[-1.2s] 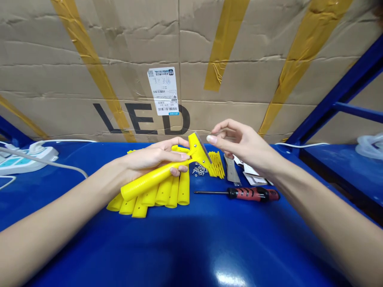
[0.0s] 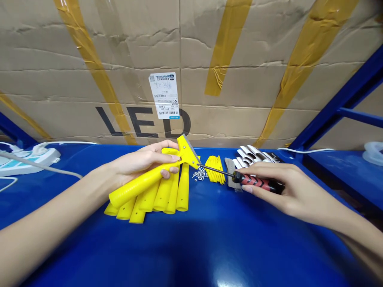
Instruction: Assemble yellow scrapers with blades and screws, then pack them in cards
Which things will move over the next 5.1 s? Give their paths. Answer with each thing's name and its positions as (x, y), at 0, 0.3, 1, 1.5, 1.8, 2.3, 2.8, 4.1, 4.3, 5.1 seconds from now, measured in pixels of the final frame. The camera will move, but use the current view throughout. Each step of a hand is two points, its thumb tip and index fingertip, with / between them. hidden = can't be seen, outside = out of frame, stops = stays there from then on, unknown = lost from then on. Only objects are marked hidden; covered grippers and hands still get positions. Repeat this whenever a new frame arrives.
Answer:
red and black screwdriver: (245, 179) (242, 178) (244, 177) (241, 176) (244, 170) (243, 165) (242, 165) (241, 166) stops
left hand: (183, 158)/(181, 151) (184, 160)/(182, 152) (183, 159)/(182, 152) (187, 162)/(181, 152) (188, 164)/(183, 154) (187, 159)/(179, 147) stops
right hand: (244, 184)/(234, 173) (242, 185)/(232, 173) (244, 184)/(234, 170) (242, 182)/(239, 174) (249, 171)/(246, 162) (259, 153)/(257, 162) (264, 155)/(262, 153) (266, 152)/(262, 157) (261, 158)/(261, 159) (264, 153)/(261, 160)

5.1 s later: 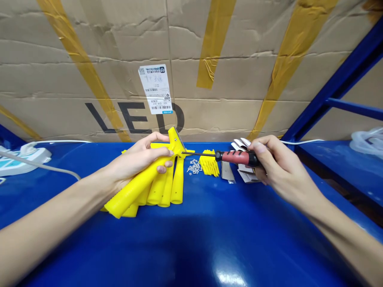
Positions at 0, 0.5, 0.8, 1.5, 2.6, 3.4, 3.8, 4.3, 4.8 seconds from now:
yellow scraper with blade: (148, 176) (148, 175) (148, 177) (148, 177) (147, 175) (154, 181) (151, 184) (151, 184) (154, 193)
red and black screwdriver: (229, 156) (228, 154) (229, 155) (230, 157) (230, 159) (243, 153) (243, 154) (237, 153) (235, 152)
left hand: (179, 151)/(170, 141) (179, 152)/(170, 141) (180, 154)/(171, 143) (180, 154)/(170, 141) (179, 153)/(169, 141) (187, 158)/(177, 148) (187, 160)/(178, 152) (185, 157)/(176, 149) (185, 160)/(173, 149)
right hand: (254, 143)/(252, 151) (248, 153)/(247, 145) (253, 148)/(251, 146) (251, 148)/(251, 150) (237, 168)/(240, 157) (253, 151)/(257, 149) (255, 154)/(259, 149) (247, 159)/(251, 154) (268, 136)/(256, 146)

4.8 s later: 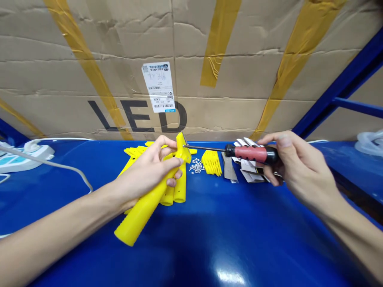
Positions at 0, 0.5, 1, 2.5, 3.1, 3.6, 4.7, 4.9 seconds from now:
right hand: (274, 135)/(261, 145) (267, 149)/(265, 139) (272, 140)/(264, 146) (270, 142)/(260, 144) (263, 144)/(255, 148) (261, 150)/(259, 144) (260, 148)/(256, 146) (264, 145)/(258, 146)

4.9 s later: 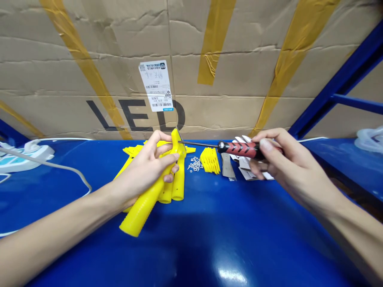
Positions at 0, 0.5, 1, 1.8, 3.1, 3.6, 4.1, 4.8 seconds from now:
yellow scraper with blade: (157, 185) (154, 182) (158, 183) (159, 188) (150, 168) (153, 168) (177, 170) (202, 176)
red and black screwdriver: (233, 148) (230, 148) (231, 149) (233, 157) (236, 184) (242, 190) (235, 192) (235, 192)
left hand: (185, 154)/(171, 144) (183, 150)/(170, 141) (183, 155)/(173, 146) (188, 157)/(178, 148) (183, 145)/(181, 148) (188, 144)/(183, 147) (201, 147)/(201, 139) (223, 153)/(216, 139)
right hand: (260, 142)/(254, 143) (258, 144)/(256, 142) (256, 146)/(254, 147) (242, 150)/(243, 153) (219, 178)/(219, 161) (245, 196)/(228, 190) (244, 169)/(235, 166) (278, 138)/(274, 131)

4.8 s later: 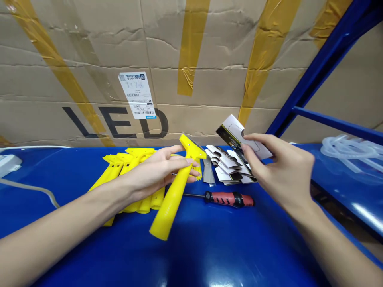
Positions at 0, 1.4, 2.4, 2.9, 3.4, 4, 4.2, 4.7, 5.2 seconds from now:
yellow scraper with blade: (178, 183) (185, 158) (73, 153) (50, 185) (65, 177) (56, 168) (48, 174) (26, 189) (26, 189)
black and white packaging card: (241, 137) (208, 167) (132, 116) (108, 156) (108, 161) (95, 159) (95, 160) (66, 161) (66, 161)
yellow scraper handle: (103, 179) (103, 179) (103, 179) (103, 179) (103, 179) (103, 179) (103, 179) (103, 179) (75, 195)
left hand: (197, 161)/(194, 147) (169, 137)/(178, 129) (68, 150)/(85, 136) (43, 193)/(33, 196) (49, 181)/(62, 170) (46, 174)/(56, 168) (50, 166)/(57, 163) (112, 154)/(113, 153) (119, 160)/(121, 162)
right hand: (246, 147)/(242, 140) (202, 167)/(199, 155) (98, 115)/(102, 111) (74, 152)/(79, 154) (80, 160)/(85, 154) (68, 151)/(76, 154) (64, 148)/(75, 152) (157, 154)/(158, 154) (141, 160)/(148, 160)

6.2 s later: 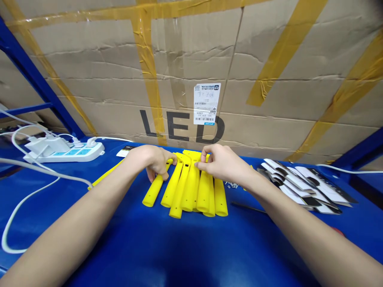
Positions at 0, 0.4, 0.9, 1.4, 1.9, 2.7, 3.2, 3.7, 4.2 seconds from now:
yellow scraper handle: (156, 183) (152, 172) (183, 143) (236, 176) (253, 187) (242, 182) (236, 183) (208, 170) (212, 175)
left hand: (166, 180)/(177, 165) (159, 175)/(169, 160) (188, 149)/(200, 133) (263, 170)/(248, 149) (287, 185)/(265, 185) (274, 182)/(253, 183) (266, 177)/(247, 170) (235, 171)/(219, 169) (238, 176)/(224, 172)
right hand: (198, 164)/(203, 164) (200, 164)/(204, 164) (219, 127)/(214, 129) (276, 170)/(281, 179) (304, 172)/(294, 176) (325, 182)/(312, 172) (299, 172)/(296, 170) (265, 178)/(256, 172) (268, 186)/(260, 176)

